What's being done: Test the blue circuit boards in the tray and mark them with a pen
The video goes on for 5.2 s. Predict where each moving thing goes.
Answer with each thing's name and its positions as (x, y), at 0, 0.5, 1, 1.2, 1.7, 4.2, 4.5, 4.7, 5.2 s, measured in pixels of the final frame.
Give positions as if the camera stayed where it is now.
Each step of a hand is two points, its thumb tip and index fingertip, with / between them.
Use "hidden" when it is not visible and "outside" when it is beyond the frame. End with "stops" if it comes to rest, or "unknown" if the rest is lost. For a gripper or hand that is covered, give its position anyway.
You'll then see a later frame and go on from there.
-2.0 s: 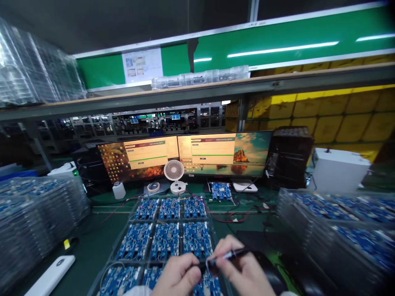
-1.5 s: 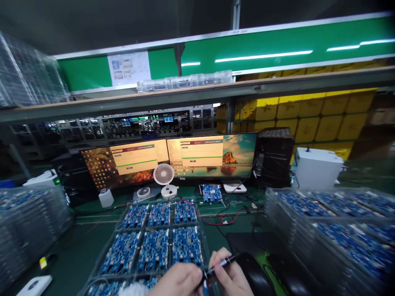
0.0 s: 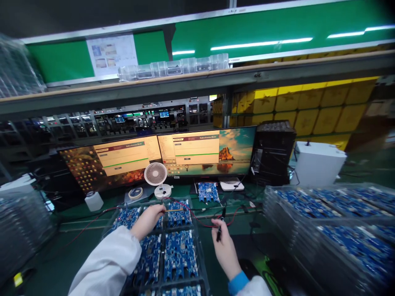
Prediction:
black marker pen: (221, 224) (203, 211) (226, 218) (231, 220) (230, 223) hidden hidden hidden (218, 258)
red and black power cable: (209, 225) (195, 213) (201, 215) (203, 214) (204, 214) (200, 214) stops
left hand: (163, 213)/(167, 214) (163, 215)/(167, 217) (176, 211)/(181, 210) (180, 208)/(183, 207) (181, 209)/(183, 207) (164, 200)/(162, 202) (165, 200)/(163, 201) (166, 201)/(166, 203) (167, 204)/(168, 209)
right hand: (212, 227)/(212, 223) (196, 210)/(198, 211) (213, 229)/(216, 220) (216, 228)/(220, 220) (216, 228)/(222, 220) unknown

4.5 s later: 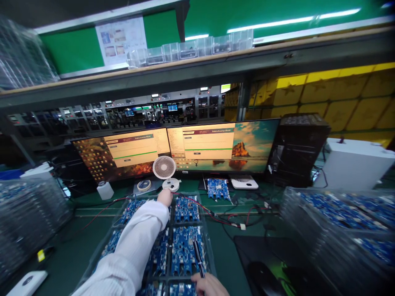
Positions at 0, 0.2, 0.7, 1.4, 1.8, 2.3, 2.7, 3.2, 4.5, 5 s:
black marker pen: hidden hidden (230, 260) (230, 254) (231, 253) (228, 250) (225, 252) (229, 251) (231, 249) (232, 251)
red and black power cable: (208, 210) (208, 211) (208, 210) (206, 239) (198, 273) (216, 216) (233, 215) (229, 210) (225, 212) hidden
left hand: (173, 194)/(171, 195) (173, 196)/(174, 198) (175, 200)/(176, 205) (176, 225)/(175, 232) (165, 270)/(167, 275) (205, 233)/(209, 225) (228, 215)/(223, 216) (221, 197)/(222, 197) (219, 202)/(219, 206) (216, 196)/(218, 184)

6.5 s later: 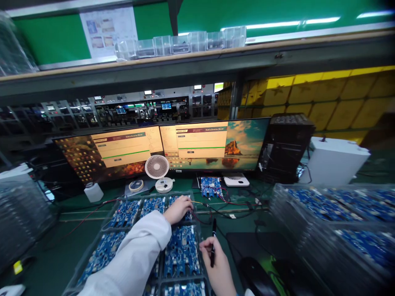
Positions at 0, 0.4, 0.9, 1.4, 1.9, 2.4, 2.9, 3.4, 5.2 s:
red and black test lead: (193, 213) (190, 203) (189, 200) (181, 175) (171, 171) (180, 175) (181, 179) (182, 181) (183, 183)
left hand: (191, 209)/(193, 211) (190, 207)/(196, 204) (186, 205)/(192, 208) (178, 186)/(182, 186) (165, 180)/(165, 178) (175, 185)/(175, 188) (169, 194)/(171, 193) (169, 197)/(171, 195) unknown

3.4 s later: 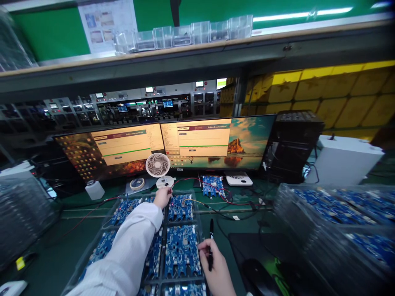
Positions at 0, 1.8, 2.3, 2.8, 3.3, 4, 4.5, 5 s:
black marker pen: (211, 244) hidden hidden (198, 183) (148, 198) (141, 202) (140, 204) (142, 199)
black pen cap: hidden hidden hidden (107, 254) (134, 223) hidden hidden (128, 218)

